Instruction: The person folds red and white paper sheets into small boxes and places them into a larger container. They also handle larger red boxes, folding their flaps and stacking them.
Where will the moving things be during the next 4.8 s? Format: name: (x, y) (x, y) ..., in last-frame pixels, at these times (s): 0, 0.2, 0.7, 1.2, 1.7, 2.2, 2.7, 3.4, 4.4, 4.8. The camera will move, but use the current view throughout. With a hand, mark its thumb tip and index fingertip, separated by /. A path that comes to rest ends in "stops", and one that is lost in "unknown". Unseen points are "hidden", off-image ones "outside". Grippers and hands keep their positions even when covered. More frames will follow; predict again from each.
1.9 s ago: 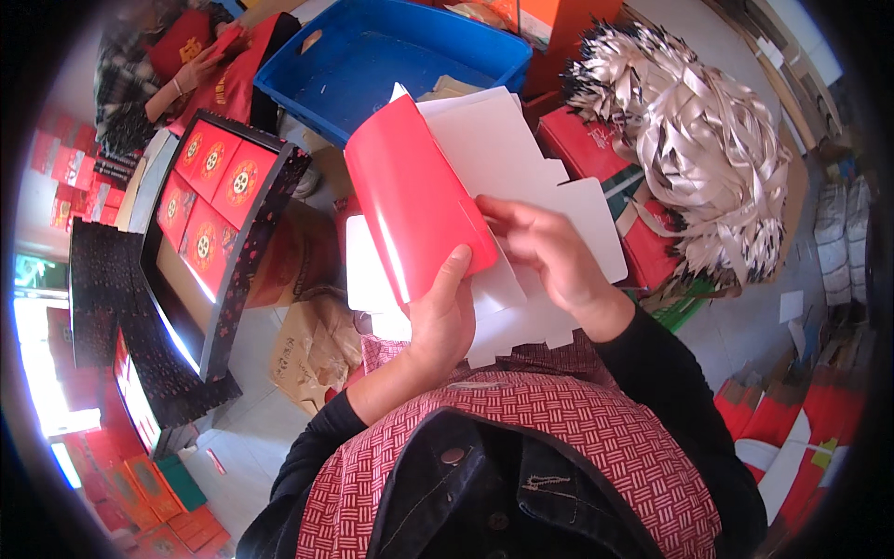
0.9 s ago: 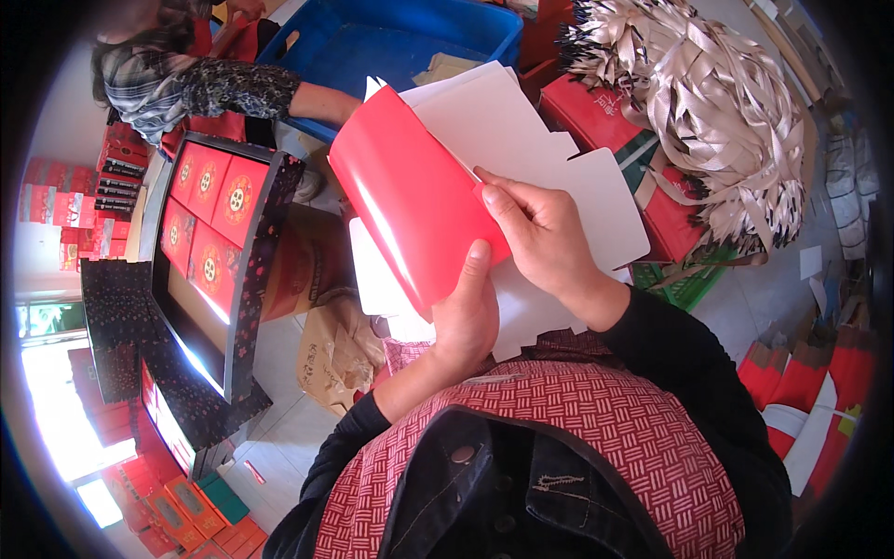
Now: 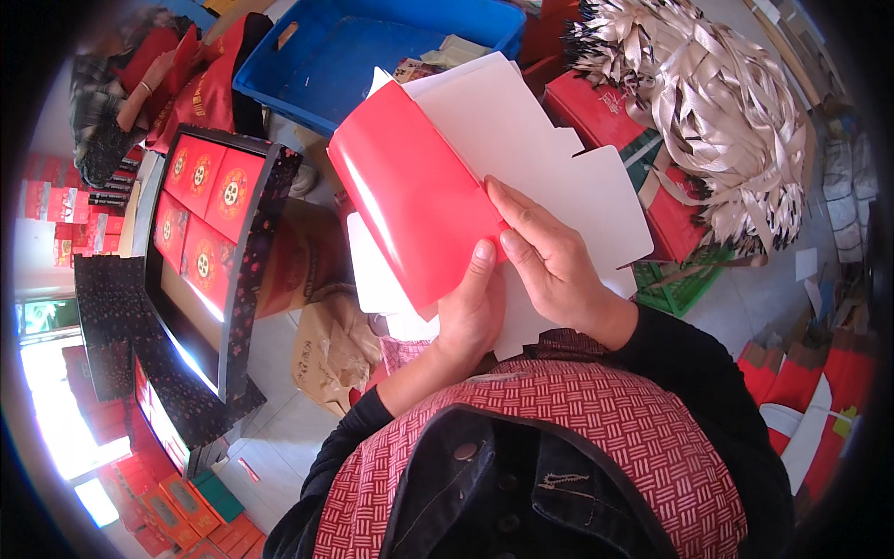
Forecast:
small red folding box: (416, 196) (416, 197) (451, 185) (466, 235) (487, 250) (491, 235) (468, 257) (471, 261) (472, 251) (481, 248)
left hand: (487, 243)/(475, 205) (478, 244)/(476, 208) (510, 272)/(509, 242) (435, 224)/(351, 175) (428, 172)/(415, 142) (403, 166)/(423, 146) (388, 184)/(381, 180) (403, 198)/(382, 164) (394, 198)/(392, 187) (398, 192)/(398, 185)
right hand: (506, 231)/(495, 186) (502, 242)/(496, 188) (470, 219)/(469, 162) (494, 265)/(494, 197) (540, 124)/(503, 119) (511, 113)/(494, 114) (478, 119)/(479, 134) (439, 171)/(411, 162) (479, 92)/(466, 91) (493, 130)/(494, 132)

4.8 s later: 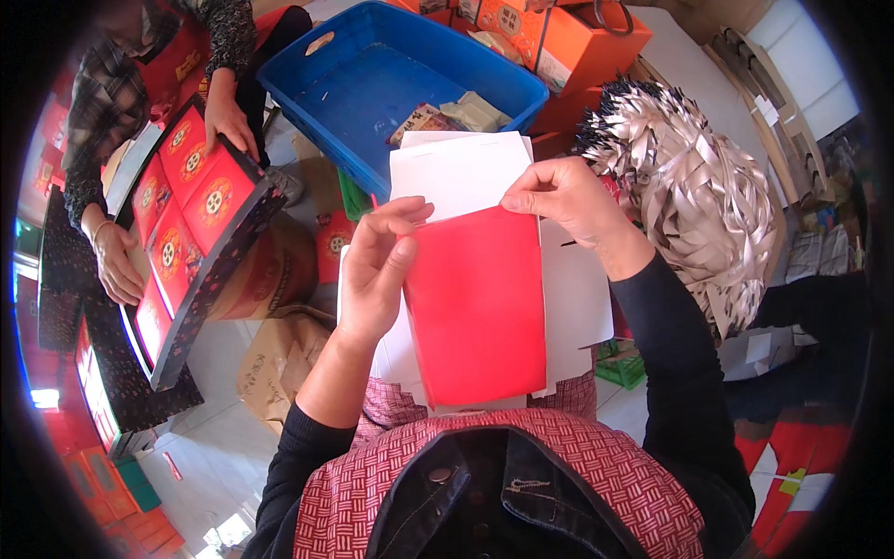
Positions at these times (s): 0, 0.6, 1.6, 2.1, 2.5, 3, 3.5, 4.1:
small red folding box: (475, 305) (460, 313) (408, 278) (368, 234) (411, 216) (358, 139) (351, 35) (442, 258)
mooncake in clear printed wrapper: (420, 124) (420, 124) (438, 121) (497, 165) (522, 321) (578, 22) (503, 116) hidden
left hand: (411, 238)/(412, 231) (421, 245)/(421, 232) (367, 236)/(359, 222) (265, 244)/(268, 239) (297, 242)/(289, 227) (274, 196)/(265, 196) (290, 106)/(303, 113) (356, 173)/(381, 169)
right hand: (507, 201)/(506, 202) (495, 256)/(504, 200) (441, 117)/(429, 112) (526, 199)/(519, 89) (546, 310)/(544, 281) outside/(598, 1) (506, 91)/(508, 101) (456, 107)/(472, 95)

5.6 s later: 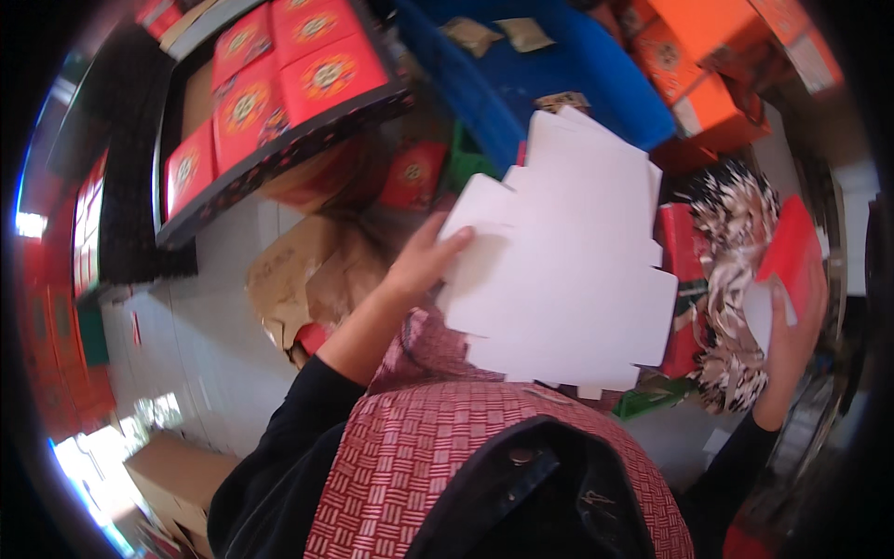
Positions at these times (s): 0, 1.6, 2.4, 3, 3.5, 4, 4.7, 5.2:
small red folding box: (786, 259) (599, 306) (603, 288) (587, 317) (622, 312) (572, 327) (595, 317) (585, 317)
stack of flat red-and-white box blanks: (566, 266) (584, 216) stops
beige sealed packet: hidden (586, 245) (661, 349) (664, 312) (665, 262) hidden hidden hidden
left hand: (466, 232)/(463, 220) (573, 233)/(556, 178) (522, 311)/(622, 239) (565, 337)/(590, 240) (581, 309)/(576, 215) (557, 231)/(570, 247) (573, 257)/(570, 216) (582, 267)/(582, 229)
right hand: (782, 288)/(814, 254) (610, 283)/(619, 215) (654, 366)/(688, 341) (600, 377)/(583, 371) (663, 333)/(702, 277) (660, 285)/(633, 273) (618, 262)/(601, 241) (604, 262)/(592, 243)

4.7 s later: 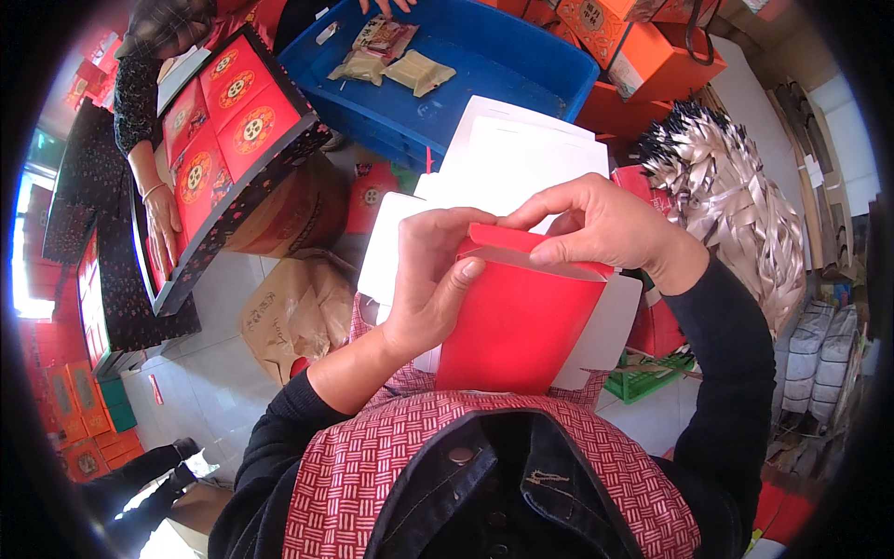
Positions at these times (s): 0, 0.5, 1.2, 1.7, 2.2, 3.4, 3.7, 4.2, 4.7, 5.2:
small red folding box: (517, 319) (508, 320) (507, 320) (510, 324) (511, 328) (480, 177) (303, 314) (378, 207) (393, 205) (374, 190)
stack of flat red-and-white box blanks: (503, 196) (503, 196) (503, 196) (503, 196) (503, 196) (503, 196) (503, 196) (503, 196) (503, 196) (490, 260)
left hand: (478, 261)/(466, 219) (495, 268)/(488, 228) (478, 262)/(473, 245) (506, 288)/(496, 243) (491, 279)/(494, 259) (425, 248)/(395, 194) (266, 353)/(270, 321) (358, 226)/(359, 220) (373, 235)/(367, 235) (380, 171)/(421, 180)
right hand: (533, 255)/(513, 236) (521, 257)/(504, 240) (579, 256)/(583, 257) (576, 283)/(567, 260) (570, 289)/(562, 265) (521, 245)/(498, 218) (527, 249)/(495, 232) (533, 252)/(512, 241) (538, 252)/(517, 248) (596, 197)/(609, 184)

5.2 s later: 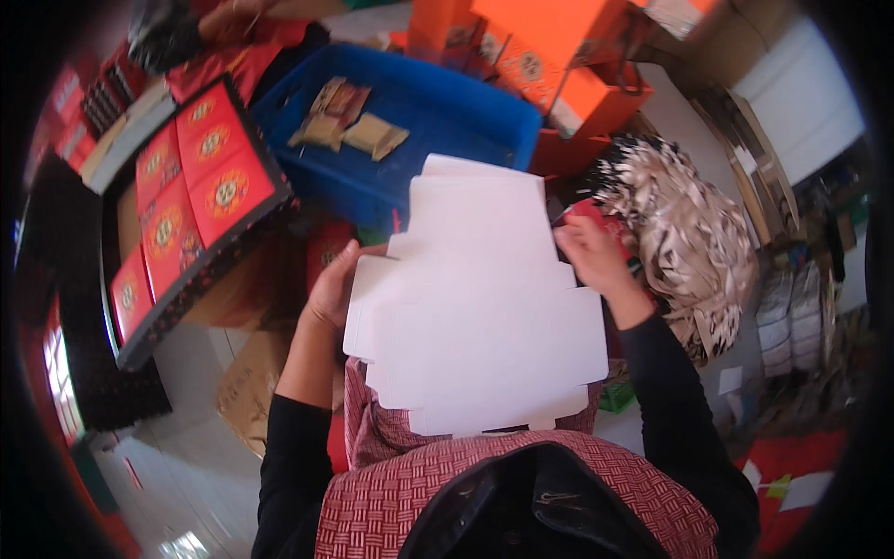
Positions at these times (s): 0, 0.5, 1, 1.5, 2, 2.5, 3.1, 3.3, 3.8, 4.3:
stack of flat red-and-white box blanks: (475, 307) (465, 285) (604, 205) (563, 255) (574, 263) (578, 264) (469, 313) (382, 408) (292, 436) (335, 514)
brown paper wrapping: (251, 384) (251, 384) (251, 384) (277, 365) (285, 373) (252, 381) (271, 383) (244, 391) (197, 408) (243, 443)
left hand: (355, 237)/(392, 243) (341, 301)/(337, 256) (369, 421)/(373, 395) (244, 371)/(252, 366) (255, 356)/(253, 368) (164, 389)/(165, 388) (270, 371)/(256, 351) (212, 345)/(207, 326) (182, 370)/(176, 347) (252, 492)/(261, 474)
right hand: (554, 236)/(562, 222) (651, 339)/(632, 303) (653, 331)/(653, 301) (628, 334)/(625, 306) (627, 347)/(624, 327) (632, 348)/(629, 328) (550, 305)/(530, 283) (411, 369)/(392, 358) (324, 512)/(302, 492) (379, 555)/(365, 550)

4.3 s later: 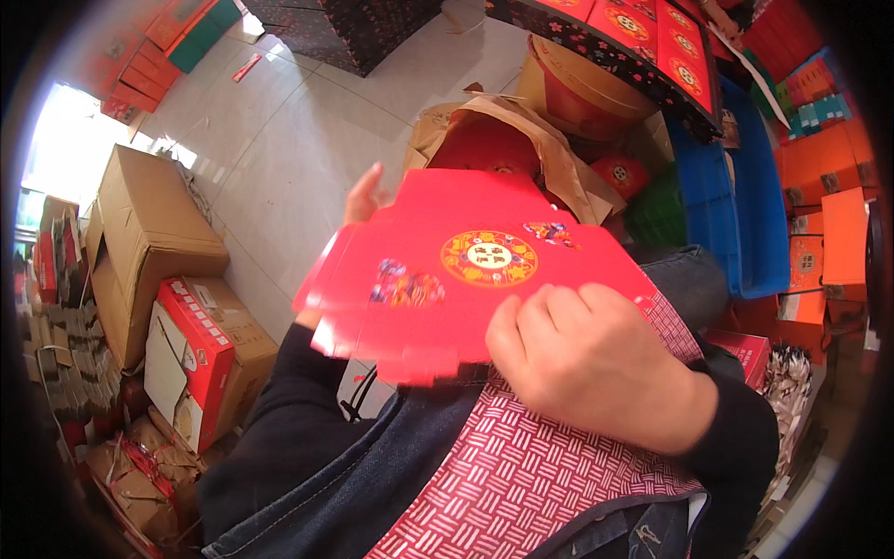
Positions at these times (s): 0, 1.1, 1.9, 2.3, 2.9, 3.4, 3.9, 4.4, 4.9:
stack of flat red-and-white box blanks: (468, 273) (491, 205) (477, 213) (482, 215) (472, 211) (487, 214) (476, 207) (468, 216) (464, 206)
left hand: (382, 171)/(397, 177) (458, 225)/(449, 218) (448, 243)/(447, 243) (463, 254)/(468, 267) (399, 206)/(400, 214) (502, 266)/(526, 248) (505, 268)/(534, 251) (498, 290)/(533, 285) (507, 266)/(547, 251)
right hand: (531, 347)/(533, 326) (500, 264)/(508, 248) (580, 310)/(584, 297) (579, 309)/(581, 297) (578, 312)/(579, 299) (576, 311)/(577, 298) (574, 313)/(575, 298) stops

